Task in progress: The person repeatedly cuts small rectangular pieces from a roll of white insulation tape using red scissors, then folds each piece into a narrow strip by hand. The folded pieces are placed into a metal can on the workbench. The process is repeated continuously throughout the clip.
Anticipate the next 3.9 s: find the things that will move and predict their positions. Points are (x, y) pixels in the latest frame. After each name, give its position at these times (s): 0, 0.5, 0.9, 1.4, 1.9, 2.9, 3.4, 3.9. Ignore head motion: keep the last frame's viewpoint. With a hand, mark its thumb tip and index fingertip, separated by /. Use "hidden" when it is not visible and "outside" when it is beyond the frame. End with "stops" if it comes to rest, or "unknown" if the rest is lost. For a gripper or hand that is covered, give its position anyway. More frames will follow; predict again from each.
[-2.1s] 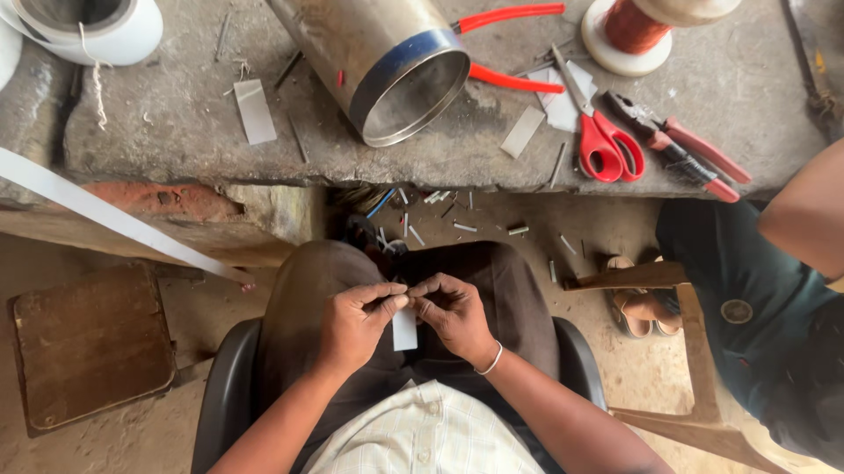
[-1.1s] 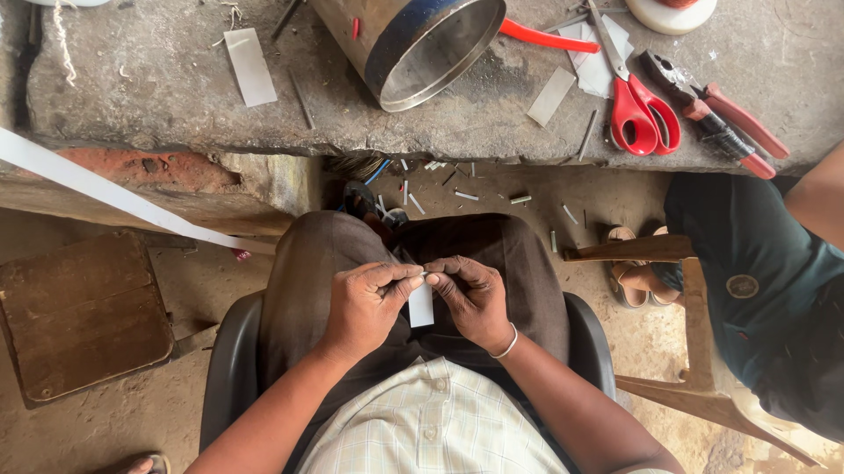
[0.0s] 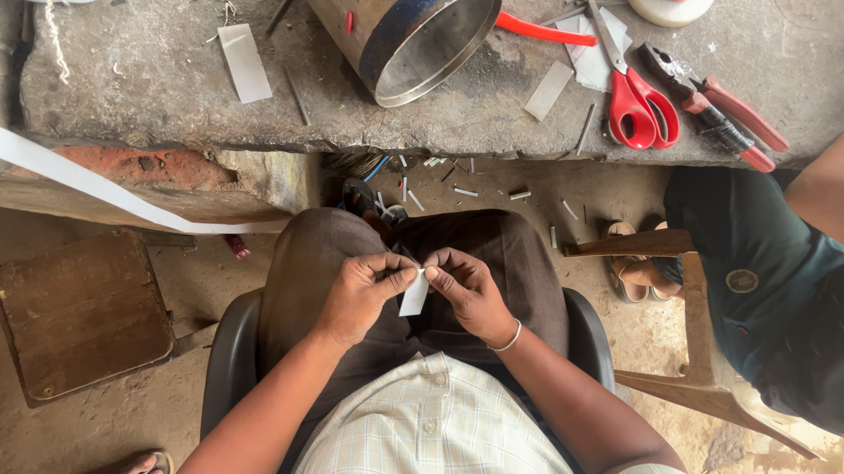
white insulation strip: (414, 294) (406, 293) (409, 284) (406, 279) (408, 275) (427, 277) (406, 268) (405, 259)
left hand: (413, 274)/(419, 270) (407, 273)/(411, 270) (408, 271)/(410, 267) (406, 270)/(408, 266) (402, 268)/(402, 264) (388, 255)/(386, 249) (403, 263)/(400, 259) (401, 262)/(398, 258)
right hand: (430, 272)/(425, 273) (423, 272)/(417, 274) (422, 268)/(417, 267) (420, 262)/(414, 266) (417, 259)/(414, 264) (430, 259)/(431, 261) (416, 262)/(418, 258) (409, 261)/(416, 257)

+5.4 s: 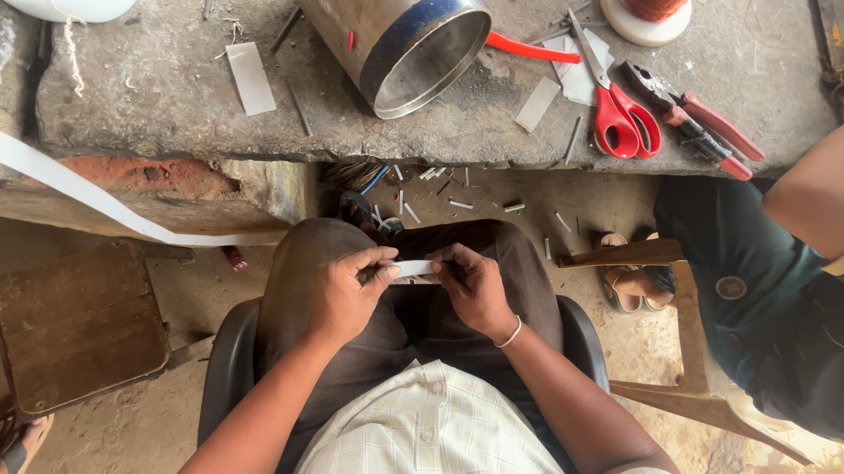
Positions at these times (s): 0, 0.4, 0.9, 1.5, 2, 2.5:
white insulation strip: (413, 269) (415, 277) (411, 276) (417, 279) (459, 104) hidden
left hand: (396, 266)/(394, 249) (406, 270)/(409, 265) (410, 273)/(409, 266) (404, 275)/(402, 265) (384, 248)/(384, 232) (404, 258)/(399, 238)
right hand: (435, 266)/(430, 263) (419, 294)/(417, 268) (419, 291)/(419, 275) (419, 312)/(405, 288) (473, 145)/(455, 106) (482, 97)/(458, 70)

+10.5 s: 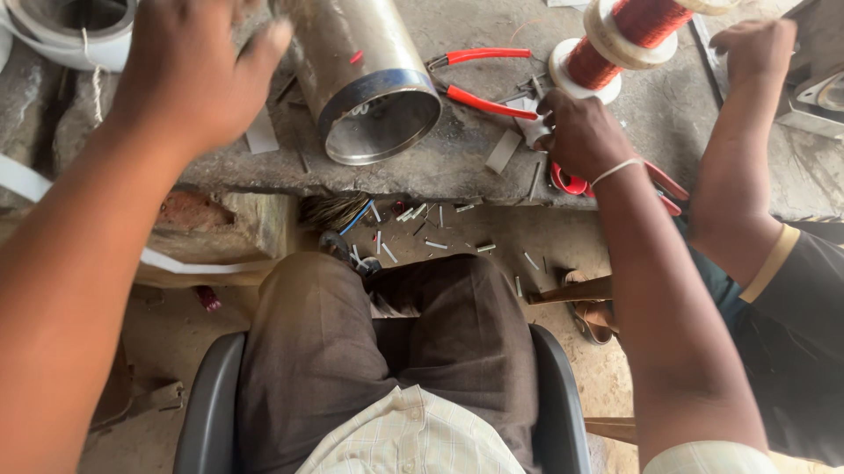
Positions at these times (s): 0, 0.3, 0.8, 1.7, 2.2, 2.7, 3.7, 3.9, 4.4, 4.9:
translucent rectangular insulation piece: (261, 132) (261, 132) (261, 132) (390, 321) (393, 314) (390, 314) (394, 302) (395, 300) (393, 298) (375, 275)
white rectangular insulation piece: hidden hidden (554, 122) (405, 314) (400, 314) (394, 315) (400, 303) (400, 301) (399, 296) (387, 274)
red-handled scissors: (570, 174) (570, 174) (570, 174) (570, 174) (570, 174) (570, 174) (570, 174) (570, 174) (572, 148) (472, 335)
left hand: (269, 59)/(244, 27) (244, 130)/(238, 88) (273, 191)/(273, 146) (397, 298)/(393, 277) (396, 293)/(394, 278) (390, 292)/(387, 283) (401, 303)/(397, 301) (400, 302)/(395, 301) (400, 297)/(397, 295) (381, 281)/(380, 267)
right hand: (536, 142)/(542, 113) (541, 133)/(536, 99) (575, 114)/(573, 95) (412, 296)/(419, 283) (393, 339)/(399, 310) (396, 332)/(393, 321) (407, 322)/(410, 298) (438, 305)/(447, 279) (580, 167)/(597, 168) (476, 362)/(473, 323)

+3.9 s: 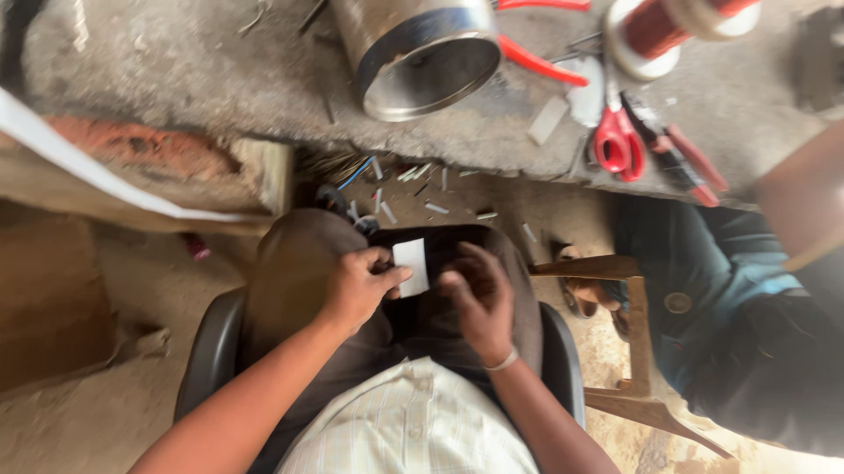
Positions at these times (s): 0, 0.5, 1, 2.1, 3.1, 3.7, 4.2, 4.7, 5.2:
translucent rectangular insulation piece: (410, 267) (410, 265) (397, 240) (394, 237) (408, 246) (407, 248) (404, 252) (405, 263) (315, 141)
white rectangular insulation piece: (413, 267) (413, 263) (404, 239) (402, 234) (414, 245) (413, 247) (408, 251) (412, 261) (445, 265)
red-handled scissors: (616, 125) (613, 118) (484, 307) (424, 305) (429, 299) (429, 299) (569, 221) (610, 129) (610, 129)
left hand: (412, 268)/(407, 267) (414, 264)/(410, 261) (398, 246)/(396, 231) (399, 240)/(392, 228) (411, 251)/(405, 231) (411, 253)/(408, 233) (406, 257)/(397, 231) (408, 266)/(407, 239) (318, 155)/(294, 109)
right hand: (453, 274)/(464, 248) (615, 139)/(632, 142) (484, 333)/(481, 293) (425, 337)/(414, 315) (428, 331)/(418, 318) (425, 330)/(418, 324) (560, 255)/(562, 238) (567, 192)/(577, 160) (446, 261)/(443, 238)

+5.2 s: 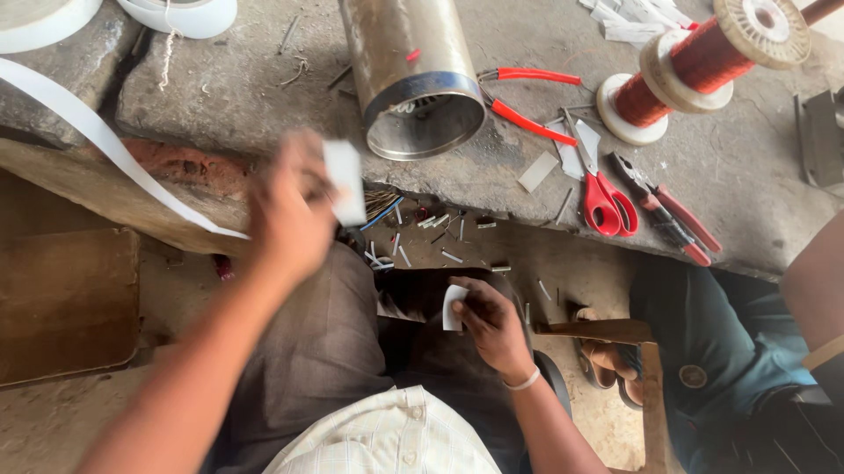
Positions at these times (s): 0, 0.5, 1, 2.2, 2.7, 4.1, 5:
translucent rectangular insulation piece: (344, 182) (308, 108) stops
white rectangular insulation piece: (454, 308) (432, 319) (392, 351) (404, 345) (404, 349) (401, 337) (402, 341)
left hand: (345, 193)/(329, 154) (362, 201)/(356, 195) (393, 325)/(394, 316) (407, 319)/(407, 310) (408, 323)/(406, 315) (408, 323)/(409, 319) (405, 322)/(408, 324)
right hand: (454, 305)/(454, 282) (431, 307)/(430, 305) (404, 332)/(406, 323) (415, 325)/(411, 319) (415, 327)/(412, 324) stops

